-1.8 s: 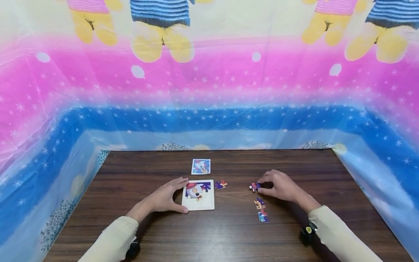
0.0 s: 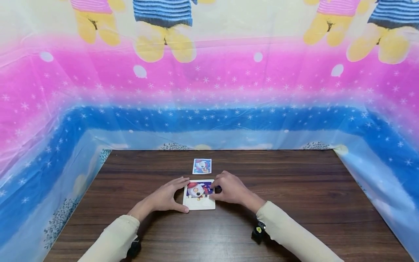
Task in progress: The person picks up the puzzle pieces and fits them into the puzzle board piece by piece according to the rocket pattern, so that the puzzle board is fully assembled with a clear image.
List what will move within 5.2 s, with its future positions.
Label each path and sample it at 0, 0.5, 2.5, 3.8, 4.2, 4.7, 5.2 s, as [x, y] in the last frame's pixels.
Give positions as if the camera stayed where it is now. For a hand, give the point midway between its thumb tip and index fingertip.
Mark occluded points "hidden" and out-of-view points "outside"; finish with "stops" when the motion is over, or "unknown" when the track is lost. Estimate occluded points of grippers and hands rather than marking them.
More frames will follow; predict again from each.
purple, red and orange puzzle piece: hidden hidden [222, 185] [204, 194] [200, 199] stops
right hand: [206, 189] [205, 191] [219, 182] [203, 193] [199, 197] stops

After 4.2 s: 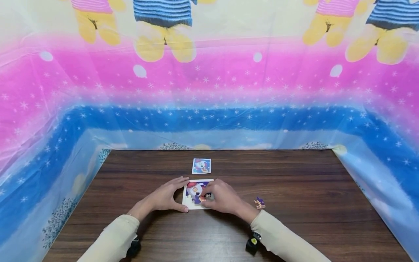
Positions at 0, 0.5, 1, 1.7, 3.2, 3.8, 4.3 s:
yellow and purple puzzle piece: [260, 203] [260, 203] [260, 203] hidden [258, 199] [256, 196] [240, 195]
right hand: [198, 197] [197, 198] [196, 199] [212, 189] [253, 195] [250, 194] [236, 193]

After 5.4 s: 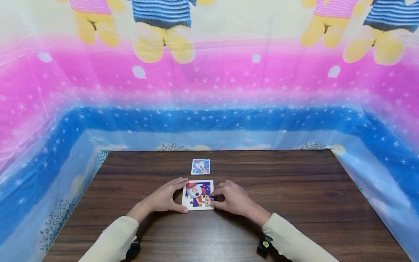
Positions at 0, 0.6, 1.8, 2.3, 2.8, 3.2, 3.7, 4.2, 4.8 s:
blue and red puzzle piece: [263, 217] [263, 217] [263, 217] [263, 217] [263, 217] [263, 216] [263, 216] [262, 216] [241, 206]
right hand: [207, 198] [203, 197] [204, 195] [225, 191] [249, 200] [256, 208] [257, 213] [256, 214] [237, 203]

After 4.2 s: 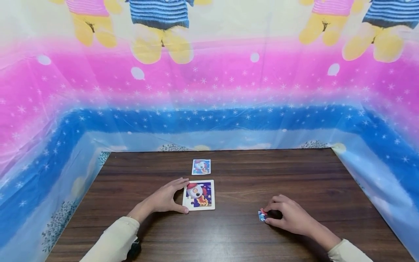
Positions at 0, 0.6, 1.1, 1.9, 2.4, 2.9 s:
blue and red puzzle piece: [263, 215] [242, 205] [224, 200] [197, 201] [192, 202] [191, 202]
right hand: [257, 213] [238, 202] [221, 197] [196, 198] [191, 198] [190, 197]

